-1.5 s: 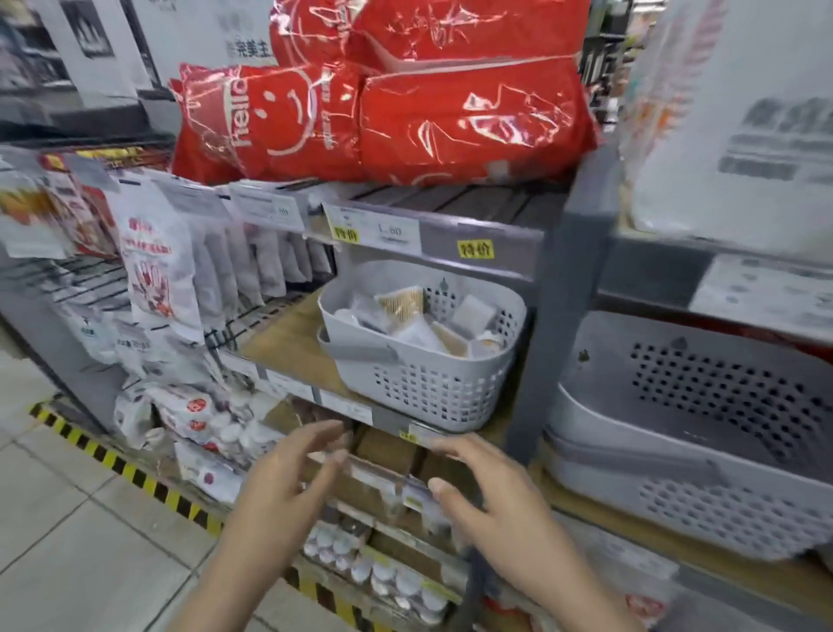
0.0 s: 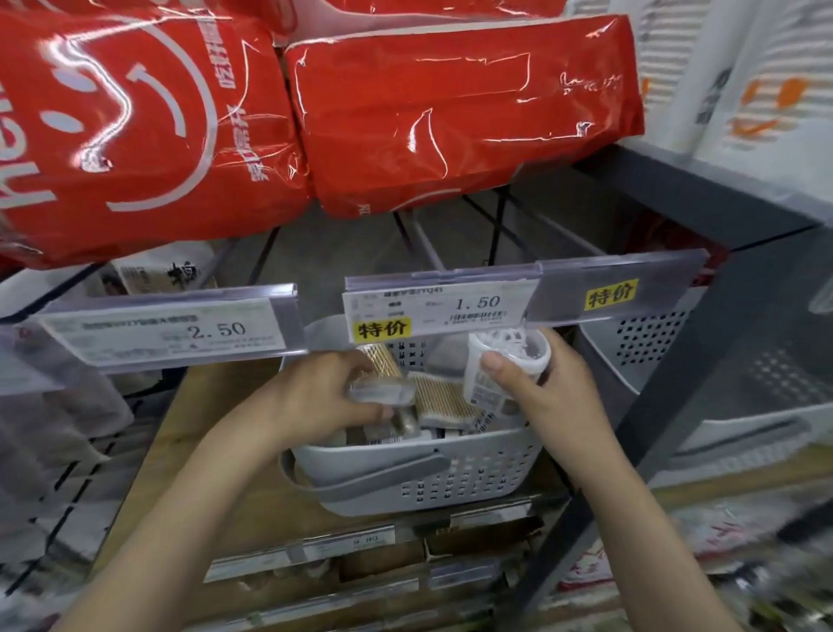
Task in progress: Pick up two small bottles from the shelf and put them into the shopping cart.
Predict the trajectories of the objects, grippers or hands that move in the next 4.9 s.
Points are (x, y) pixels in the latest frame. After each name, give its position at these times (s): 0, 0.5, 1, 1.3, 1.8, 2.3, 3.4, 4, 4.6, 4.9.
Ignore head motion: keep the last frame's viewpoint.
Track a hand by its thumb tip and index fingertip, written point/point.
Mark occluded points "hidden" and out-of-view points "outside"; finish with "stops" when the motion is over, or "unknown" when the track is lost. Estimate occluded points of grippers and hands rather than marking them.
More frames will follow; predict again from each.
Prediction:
small white bottle with barcode label: (501, 369) (524, 368) (602, 392) (626, 446) (757, 578) hidden outside outside outside outside
small white bottle with black graphic: hidden (500, 416) (508, 394) (477, 361) (598, 496) outside outside outside outside outside
clear plastic box with yellow and blue label: (381, 392) hidden hidden hidden (447, 444) hidden hidden hidden hidden hidden
left hand: (396, 409)/(386, 376) (443, 417)/(451, 365) (516, 414)/(509, 380) (505, 390)/(485, 332) (602, 564)/(564, 455) unknown
right hand: (488, 355)/(492, 330) (531, 337)/(522, 320) (618, 391)/(616, 357) (642, 452)/(634, 393) outside/(753, 513) unknown

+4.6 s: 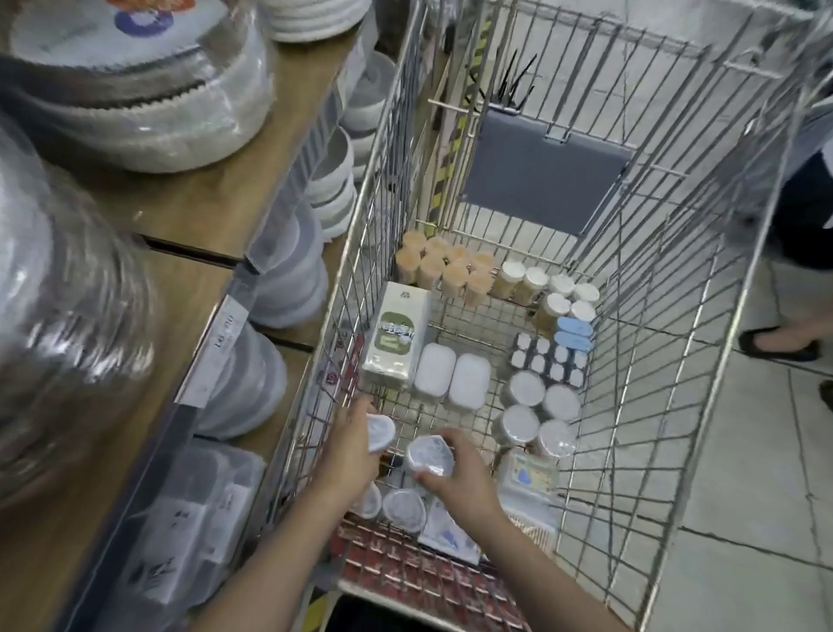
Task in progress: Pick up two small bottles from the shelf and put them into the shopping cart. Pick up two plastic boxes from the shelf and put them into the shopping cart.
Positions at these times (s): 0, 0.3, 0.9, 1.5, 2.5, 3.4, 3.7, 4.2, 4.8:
small white bottle with barcode label: (428, 460) (404, 457) (393, 475) (389, 475) outside hidden hidden hidden hidden
small white bottle with black graphic: (377, 433) (373, 443) (369, 464) hidden outside hidden hidden hidden hidden
left hand: (379, 452)/(375, 413) (371, 462)/(368, 424) (356, 460)/(363, 436) (348, 462)/(360, 431) outside unknown
right hand: (413, 478)/(428, 436) (391, 477)/(403, 441) (393, 481)/(398, 443) (394, 477)/(400, 446) outside unknown

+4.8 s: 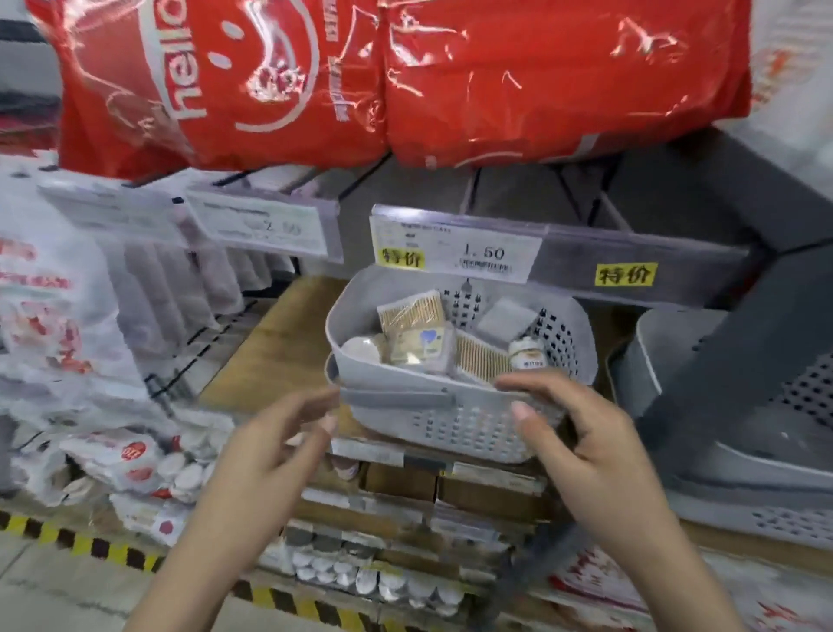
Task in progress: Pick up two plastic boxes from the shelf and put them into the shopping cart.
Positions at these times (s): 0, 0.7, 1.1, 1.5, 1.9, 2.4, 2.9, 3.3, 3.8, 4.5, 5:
clear plastic box with yellow and blue label: (422, 348) (420, 349) (428, 348) (424, 349) (422, 328) (415, 332) outside outside outside outside outside
clear plastic box with yellow and blue label: (505, 322) (498, 322) (501, 323) (503, 341) (508, 348) (536, 356) outside hidden hidden outside outside
left hand: (336, 405)/(349, 382) (425, 336)/(424, 312) (421, 366)/(421, 341) (419, 357)/(418, 328) (419, 332)/(416, 309) (415, 358)/(418, 316) outside outside outside outside outside
right hand: (508, 394)/(489, 382) (487, 323)/(503, 279) (489, 330)/(506, 288) (504, 341)/(513, 323) (505, 362)/(517, 323) (515, 386)/(527, 349) outside unknown

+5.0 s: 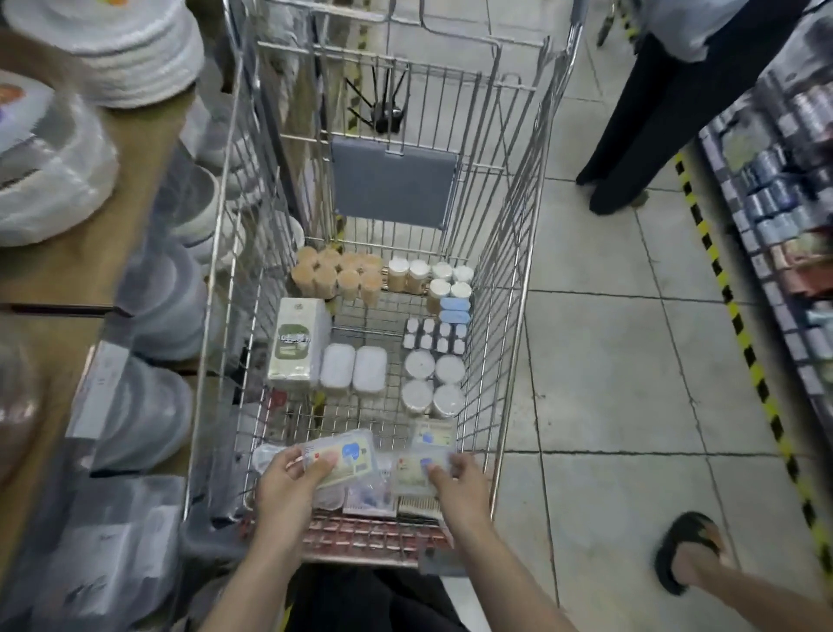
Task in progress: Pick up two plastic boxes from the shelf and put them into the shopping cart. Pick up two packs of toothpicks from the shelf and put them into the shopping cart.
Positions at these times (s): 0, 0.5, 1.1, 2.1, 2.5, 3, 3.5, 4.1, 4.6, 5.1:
clear plastic box with yellow and blue label: (337, 459) (372, 436) (390, 434) (435, 434) (436, 432) (436, 432) (436, 432) hidden hidden hidden
clear plastic box with yellow and blue label: (423, 470) (427, 434) (431, 431) (434, 445) hidden hidden hidden hidden hidden hidden
left hand: (334, 455)/(316, 442) (367, 431)/(354, 423) (385, 427)/(374, 423) (419, 422)/(425, 420) (370, 437)/(371, 426) (285, 519)/(282, 476) outside unknown
right hand: (426, 461)/(438, 454) (442, 429)/(451, 428) (451, 434)/(458, 429) (441, 457)/(448, 438) (431, 462)/(436, 439) (449, 528)/(440, 481) outside unknown

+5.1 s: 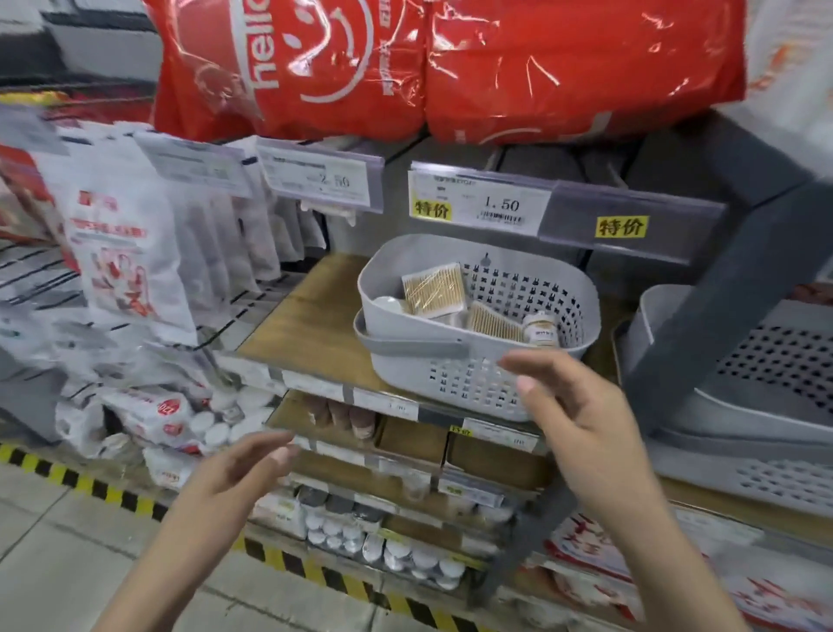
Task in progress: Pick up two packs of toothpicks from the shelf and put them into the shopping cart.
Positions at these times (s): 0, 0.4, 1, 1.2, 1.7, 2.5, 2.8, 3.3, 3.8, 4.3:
clear pack of wooden toothpicks: (435, 291) (435, 291) (442, 296) (439, 294) (448, 278) (429, 250) (416, 258) (410, 267) (597, 412) outside
clear pack of wooden toothpicks: (495, 324) (495, 324) (488, 325) (485, 326) (484, 331) (495, 327) (498, 320) (497, 294) (781, 551) hidden
left hand: (297, 442)/(303, 431) (399, 262)/(409, 254) (443, 292)/(449, 255) (441, 289)/(447, 252) (450, 260)/(461, 242) (420, 256)/(419, 235) (411, 252)/(416, 242) (398, 279)/(402, 257) (583, 433)/(592, 402) outside
right hand: (517, 377)/(495, 358) (512, 294)/(502, 280) (483, 329)/(488, 304) (478, 340)/(484, 308) (474, 349)/(495, 328) (495, 346)/(502, 317) (507, 317)/(500, 291) (504, 303)/(504, 277) (767, 556)/outside unknown

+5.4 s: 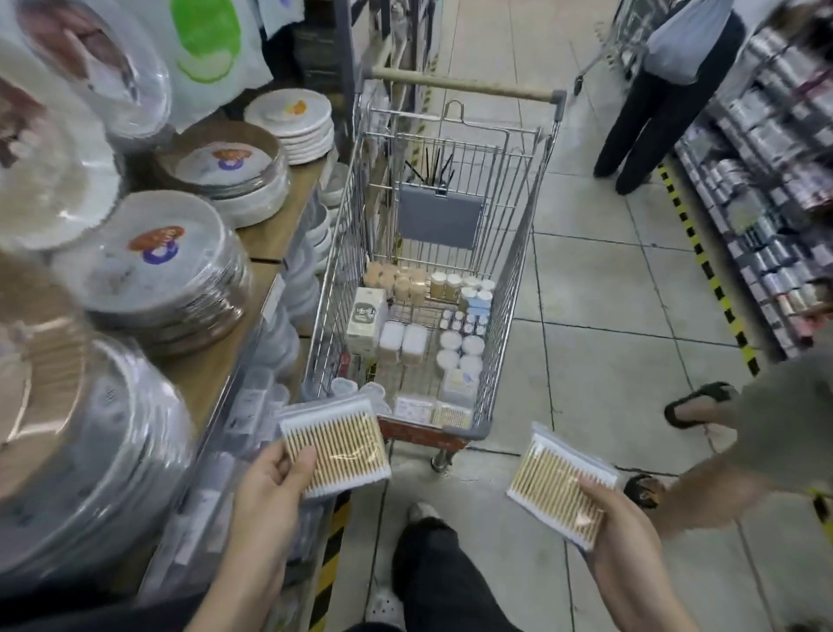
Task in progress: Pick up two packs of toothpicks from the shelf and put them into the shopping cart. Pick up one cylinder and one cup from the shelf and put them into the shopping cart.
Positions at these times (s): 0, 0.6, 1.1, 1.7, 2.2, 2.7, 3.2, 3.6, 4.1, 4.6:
clear pack of wooden toothpicks: (335, 447) (393, 368) (408, 411) (413, 416) (412, 414) (413, 412) (412, 414) (412, 414) hidden hidden
clear pack of wooden toothpicks: (561, 487) (465, 372) (450, 412) (453, 418) (452, 416) (452, 413) (453, 418) (453, 418) hidden hidden
left hand: (310, 447)/(318, 428) (383, 363)/(383, 355) (397, 397)/(393, 393) (396, 404)/(397, 404) (393, 406)/(397, 402) (394, 406)/(398, 396) (367, 365)/(367, 358) (362, 435)/(355, 420) outside unknown
right hand: (577, 477)/(568, 455) (481, 365)/(476, 357) (461, 401)/(464, 401) (460, 420)/(469, 414) (450, 420)/(479, 411) (450, 420)/(448, 424) (453, 377)/(451, 370) (479, 399)/(462, 386) outside unknown

